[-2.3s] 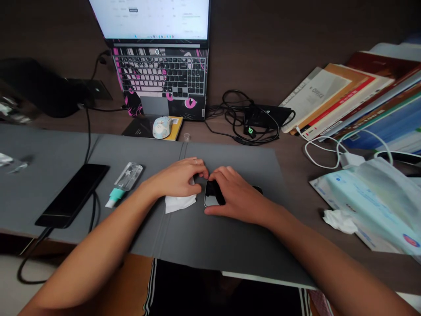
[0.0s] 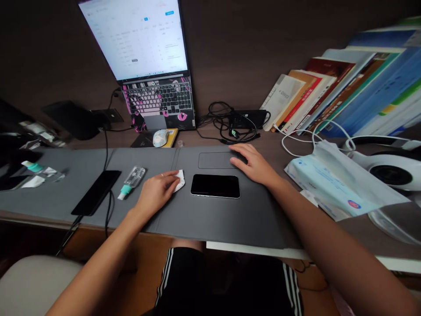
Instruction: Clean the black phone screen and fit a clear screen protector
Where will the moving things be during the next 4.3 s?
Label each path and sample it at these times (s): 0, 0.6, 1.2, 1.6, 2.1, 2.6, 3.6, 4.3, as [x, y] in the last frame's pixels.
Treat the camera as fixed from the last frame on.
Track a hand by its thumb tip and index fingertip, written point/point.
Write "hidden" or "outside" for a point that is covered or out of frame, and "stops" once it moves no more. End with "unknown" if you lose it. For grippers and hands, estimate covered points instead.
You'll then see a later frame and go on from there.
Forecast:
folded white tissue: [178, 181] [213, 168] [214, 161] [230, 147] [221, 151] [214, 178] [189, 173] [213, 188]
left hand: [178, 180]/[180, 181] [211, 154]/[213, 157] [213, 165]/[213, 169] [202, 152]/[206, 158] [193, 146]/[196, 150] [194, 147]/[197, 153] [195, 148]/[198, 155] [196, 150]/[199, 157]
right hand: [231, 160]/[226, 148] [221, 171]/[217, 156] [223, 161]/[222, 163] [239, 150]/[238, 150] [236, 160]/[230, 159] [211, 204]/[217, 177] [176, 199]/[194, 173] [209, 218]/[214, 185]

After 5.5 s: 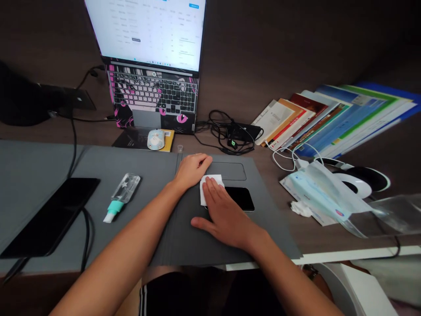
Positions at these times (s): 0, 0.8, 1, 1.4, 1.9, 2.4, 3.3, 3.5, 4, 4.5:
folded white tissue: [211, 189] [249, 203] [242, 206] [217, 198] [239, 201] [216, 191] [246, 201] [243, 194] [212, 195] [239, 205]
left hand: [211, 157]/[210, 167] [211, 158]/[209, 169] [211, 159]/[209, 169] [212, 161]/[212, 167] [211, 160]/[212, 166] [214, 163]/[218, 161] [208, 157]/[211, 150] [205, 155]/[210, 149] [207, 158]/[212, 151] [211, 164]/[212, 152]
right hand: [191, 221]/[202, 182] [235, 232]/[241, 194] [225, 241]/[233, 198] [193, 241]/[206, 194] [228, 230]/[230, 194] [202, 218]/[203, 185] [238, 230]/[238, 195] [231, 230]/[234, 189] [194, 243]/[203, 191] [260, 219]/[234, 208]

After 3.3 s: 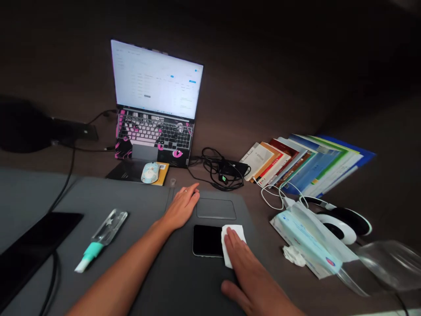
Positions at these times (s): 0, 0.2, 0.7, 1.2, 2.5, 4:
clear screen protector: [216, 209] [216, 209] [216, 209] [216, 209] [214, 211] [218, 226]
folded white tissue: [234, 244] [232, 234] [198, 235] [224, 248] [234, 197] [235, 199]
left hand: [197, 194]/[201, 185] [194, 191]/[200, 184] [195, 194]/[201, 187] [200, 200]/[201, 188] [208, 221]/[209, 200] [212, 247]/[203, 190]
right hand: [226, 283]/[226, 236] [218, 283]/[221, 229] [174, 302]/[190, 231] [248, 268]/[221, 252] [237, 204]/[230, 193] [237, 247]/[230, 220]

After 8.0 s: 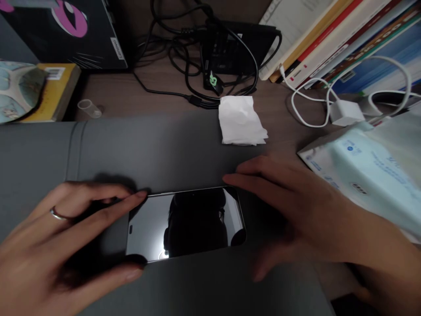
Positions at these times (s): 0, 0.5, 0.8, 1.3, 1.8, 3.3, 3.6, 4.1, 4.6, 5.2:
clear screen protector: [186, 223] [187, 220] [186, 220] [187, 219] [187, 218] [167, 277] [167, 292] [162, 291] [162, 294] [175, 284]
left hand: [130, 258]/[141, 196] [137, 243]/[144, 189] [142, 252]/[145, 191] [144, 251]/[145, 190] [143, 247]/[144, 189] [141, 262]/[146, 198] [141, 261]/[146, 198] [137, 268]/[147, 201] [136, 267]/[145, 200] [137, 262]/[146, 199]
right hand: [249, 280]/[222, 182] [240, 240]/[225, 179] [245, 228]/[224, 188] [250, 244]/[222, 199] [253, 246]/[225, 201] [218, 309]/[197, 233] outside/[164, 240] [172, 300]/[157, 238] [168, 313]/[159, 247] [246, 141]/[235, 138]

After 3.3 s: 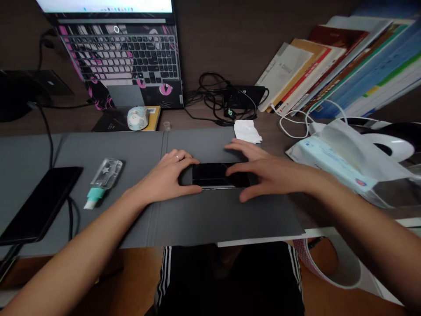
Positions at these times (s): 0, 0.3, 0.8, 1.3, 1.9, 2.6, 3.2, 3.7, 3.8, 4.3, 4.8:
folded white tissue: [247, 132] [247, 132] [247, 132] [247, 132] [244, 134] [230, 167] [215, 173] [214, 170] [210, 177] [203, 177] [206, 169]
left hand: [201, 189]/[200, 165] [201, 189]/[200, 165] [199, 192]/[201, 166] [198, 191]/[201, 165] [199, 190]/[201, 165] [200, 190]/[202, 165] [200, 190]/[203, 164] [199, 194]/[202, 164] [199, 194]/[201, 165] [191, 172]/[205, 165] [191, 168]/[203, 164]
right hand: [239, 200]/[227, 179] [221, 201]/[212, 179] [218, 198]/[209, 178] [217, 202]/[210, 182] [249, 139]/[244, 141] [230, 175]/[235, 180] [226, 191]/[223, 183] [225, 210]/[209, 182] [225, 215]/[207, 184] [223, 224]/[199, 182] [218, 216]/[197, 177]

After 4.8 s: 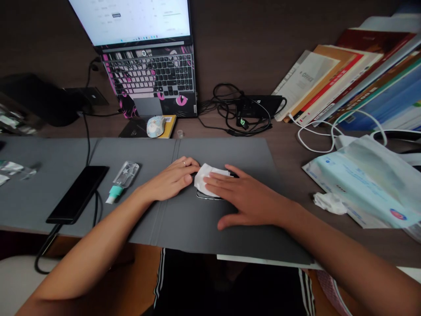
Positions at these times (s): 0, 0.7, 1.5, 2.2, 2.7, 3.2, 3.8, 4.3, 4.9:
folded white tissue: [210, 180] [203, 187] [222, 182] [218, 182] [228, 185] [221, 181] [219, 181] [223, 183] [208, 187]
left hand: [193, 179]/[208, 174] [195, 178]/[209, 175] [195, 174]/[208, 167] [196, 173]/[207, 172] [199, 177]/[207, 173] [200, 179]/[207, 173] [201, 181]/[209, 173] [204, 202]/[208, 173] [204, 202]/[207, 174]
right hand: [217, 228]/[201, 187] [213, 232]/[198, 192] [218, 195]/[222, 191] [217, 204]/[216, 187] [218, 194]/[225, 190] [218, 199]/[218, 186] [216, 207]/[214, 186] [217, 198]/[219, 188] [210, 225]/[202, 194]

